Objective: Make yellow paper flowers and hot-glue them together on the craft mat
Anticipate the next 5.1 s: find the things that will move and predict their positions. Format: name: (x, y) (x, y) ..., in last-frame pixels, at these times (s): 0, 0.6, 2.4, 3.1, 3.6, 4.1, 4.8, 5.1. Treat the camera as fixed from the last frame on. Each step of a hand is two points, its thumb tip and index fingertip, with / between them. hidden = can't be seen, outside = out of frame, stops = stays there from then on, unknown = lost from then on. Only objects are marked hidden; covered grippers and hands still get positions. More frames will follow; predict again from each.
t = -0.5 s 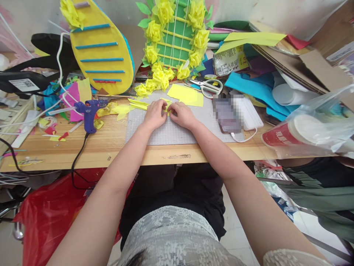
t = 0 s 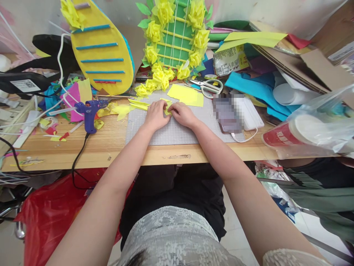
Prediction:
small yellow crepe paper piece: (168, 110) (169, 110) (172, 100) (168, 104) (168, 105) stops
left hand: (168, 115)/(167, 108) (165, 113)/(167, 107) (163, 98)/(167, 92) (169, 103)/(177, 100) (162, 102)/(170, 93) (160, 113)/(163, 108) (161, 109)/(162, 107) (162, 109)/(163, 106)
right hand: (173, 111)/(168, 113) (175, 110)/(170, 107) (185, 103)/(181, 94) (176, 104)/(174, 99) (177, 108)/(173, 109) (176, 111)/(172, 109) (175, 109)/(176, 103) (175, 109)/(176, 103)

